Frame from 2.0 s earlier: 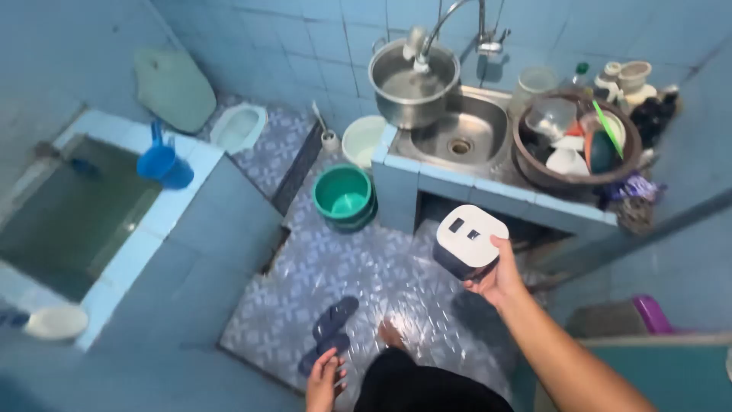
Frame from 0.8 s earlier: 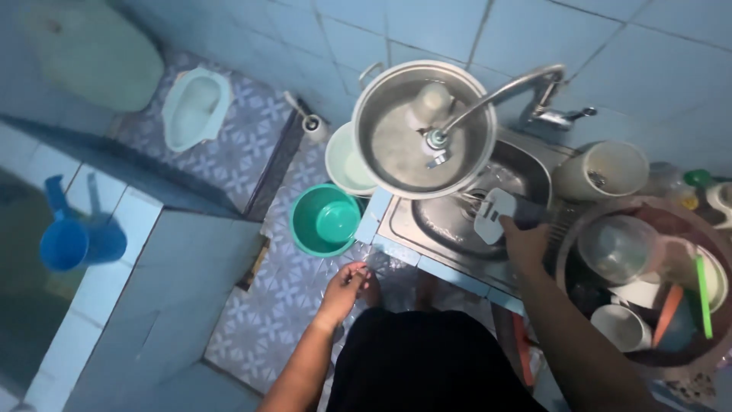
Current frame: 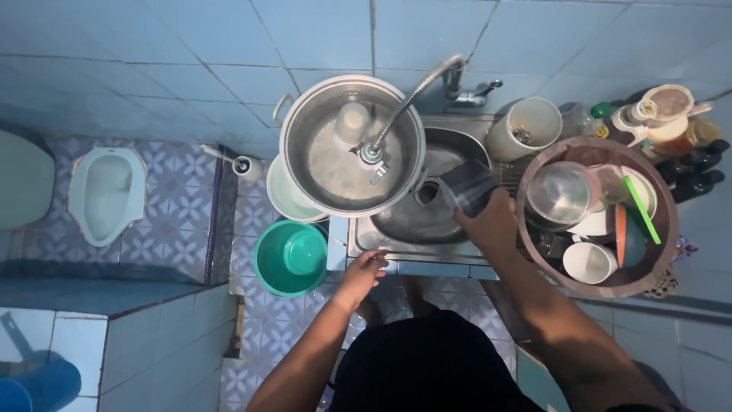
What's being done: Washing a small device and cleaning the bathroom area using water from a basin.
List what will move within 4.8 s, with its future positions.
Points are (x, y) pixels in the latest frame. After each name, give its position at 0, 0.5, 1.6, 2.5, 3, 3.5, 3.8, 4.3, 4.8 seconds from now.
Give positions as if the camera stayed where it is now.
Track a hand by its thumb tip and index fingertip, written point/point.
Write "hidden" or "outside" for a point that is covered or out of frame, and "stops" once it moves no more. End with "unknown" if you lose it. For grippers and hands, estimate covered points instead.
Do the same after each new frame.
white lid with two slots: (447, 198) hidden hidden (471, 206) (458, 206) (449, 221) (454, 225) stops
dark translucent plastic container: (469, 187) (467, 180) (466, 198) (475, 225) (471, 187) (457, 219) (440, 250) stops
left hand: (379, 258)/(384, 253) (382, 262)/(387, 258) (447, 231)/(463, 230) (447, 222)/(437, 204) (456, 222)/(445, 204) (434, 218)/(435, 215) (452, 218)/(438, 218) (442, 208)/(443, 193) (447, 222)/(439, 183)
right hand: (455, 212)/(490, 196) (462, 220)/(493, 192) (458, 244)/(485, 222) (505, 209)/(481, 205) (477, 212)/(493, 204) (466, 228)/(467, 224) (470, 232)/(464, 225) (475, 230)/(463, 225) (474, 229)/(466, 230)

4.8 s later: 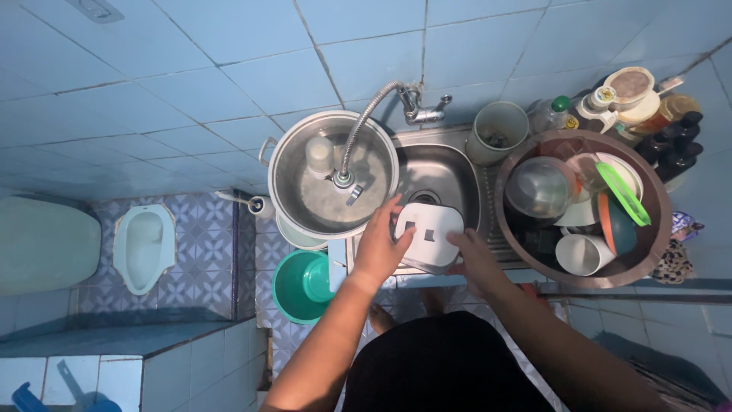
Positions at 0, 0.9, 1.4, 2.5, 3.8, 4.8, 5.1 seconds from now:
white lid with two slots: (430, 233) (404, 231) (425, 203) (390, 200) (402, 206) (423, 204) (420, 199)
dark translucent plastic container: (432, 262) (477, 258) (485, 255) stops
small scouring pad: (494, 140) (494, 140) (494, 140) (494, 140) hidden (432, 197) (431, 194)
left hand: (415, 232)/(401, 198) (388, 233)/(391, 224) (405, 204)/(410, 188) (366, 166)/(376, 175) (388, 204)/(395, 196) (409, 188)/(415, 192) (403, 186)/(417, 190)
right hand: (452, 236)/(448, 238) (500, 258)/(492, 268) (474, 276)/(473, 289) (407, 170)/(407, 174) (503, 132)/(505, 127) (442, 191)/(446, 176) (434, 214)/(430, 188)

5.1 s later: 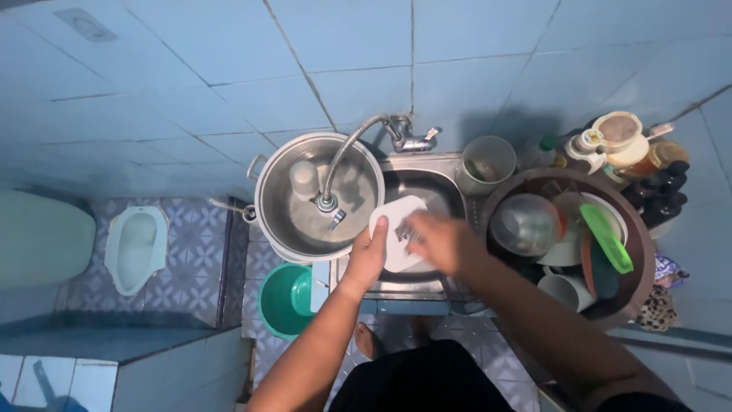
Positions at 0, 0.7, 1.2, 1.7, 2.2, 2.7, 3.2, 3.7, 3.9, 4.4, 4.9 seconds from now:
white lid with two slots: (398, 233) (390, 229) (382, 276) (339, 308) (371, 287) (374, 283) (369, 300) (371, 317) (372, 312) (367, 313) (364, 298)
flexible metal faucet with filter: (348, 144) (348, 144) (348, 144) (349, 160) (369, 170) stops
small scouring pad: (407, 231) (421, 245) (457, 204) (485, 171) stops
left hand: (382, 220)/(397, 224) (370, 219)/(385, 217) (357, 267)/(370, 265) (313, 306)/(329, 298) (352, 282)/(364, 282) (353, 276)/(361, 279) (355, 295)/(361, 292) (367, 297)/(357, 278) (367, 283)/(366, 281) (358, 298)/(352, 290) (362, 305)/(363, 295)
right hand: (408, 253)/(405, 227) (415, 260)/(418, 234) (454, 158)/(469, 140) (326, 207)/(328, 206) (388, 201)/(380, 213) (426, 181)/(434, 156) (383, 293)/(384, 283) (383, 298)/(381, 290) (386, 299)/(382, 289) (378, 281)/(379, 279) (429, 219)/(423, 222)

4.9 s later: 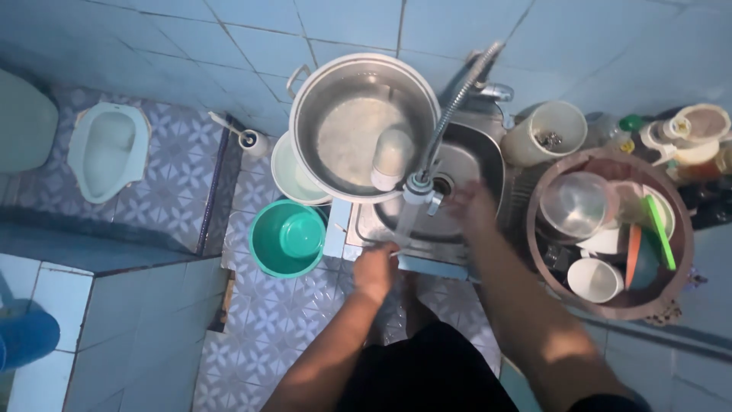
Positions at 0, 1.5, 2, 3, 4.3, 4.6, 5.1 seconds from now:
white lid with two slots: (397, 251) (307, 317) (229, 411) outside outside outside outside
dark translucent plastic container: (503, 252) (411, 313) outside outside outside outside outside
left hand: (394, 258)/(396, 248) (287, 324)/(290, 306) outside/(201, 388) outside outside outside outside
right hand: (476, 181)/(465, 184) (440, 297)/(435, 284) (310, 363)/(276, 353) (260, 405)/(217, 393) (295, 364)/(288, 332) (306, 321)/(293, 316) (294, 327)/(282, 321)

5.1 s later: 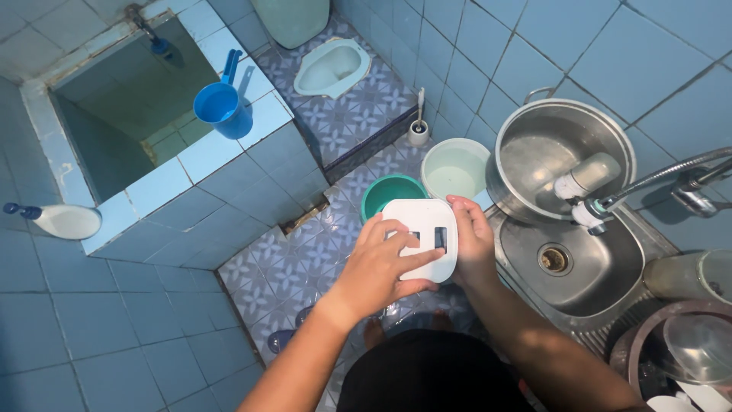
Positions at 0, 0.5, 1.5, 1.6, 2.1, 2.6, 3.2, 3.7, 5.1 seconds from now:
white lid with two slots: (421, 238) (414, 245) (420, 250) (422, 256) (420, 258) (402, 239) (415, 237) (419, 234) (610, 399)
dark translucent plastic container: (428, 246) (429, 245) (427, 250) (414, 247) (420, 255) (453, 241) (438, 231) (435, 237) (567, 402)
left hand: (428, 290)/(439, 253) (429, 281)/(433, 259) (379, 228)/(363, 199) (393, 235)/(388, 201) (413, 269)/(421, 243) (386, 225)/(383, 214) (383, 227)/(376, 203) (410, 235)/(374, 196) (530, 341)/(524, 311)
right hand: (462, 205)/(449, 200) (456, 211)/(454, 203) (479, 208)/(459, 202) (477, 211)/(454, 205) (451, 226)/(448, 217) (502, 211)/(484, 208) (485, 210)/(470, 208) (480, 208)/(468, 209) (605, 408)/(587, 387)

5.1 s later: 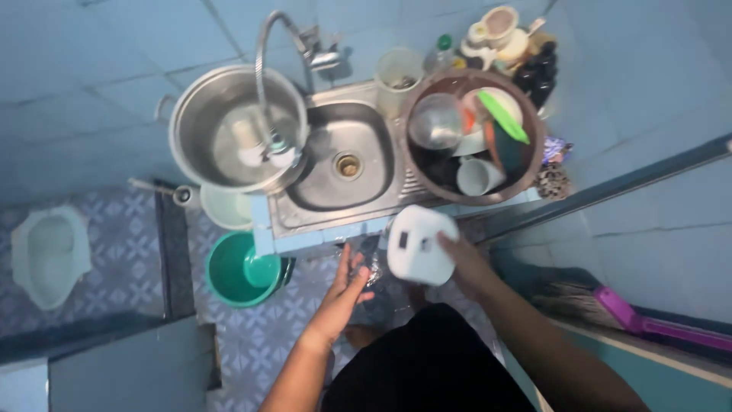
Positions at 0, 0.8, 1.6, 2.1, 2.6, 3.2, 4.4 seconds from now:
white lid with two slots: (422, 244) (476, 229) (412, 206) (405, 196) (405, 196) hidden hidden
dark translucent plastic container: (426, 261) (473, 246) (418, 219) (403, 208) (403, 208) hidden hidden
left hand: (362, 271)/(349, 248) (384, 239)/(384, 235) (318, 310)/(322, 309) (287, 348)/(293, 340) (241, 379)/(246, 368) (293, 391)/(293, 380) outside
right hand: (441, 234)/(428, 231) (484, 231)/(475, 243) (425, 207)/(430, 203) (446, 207)/(429, 210) (299, 231)/(305, 225) (266, 226)/(268, 220) outside

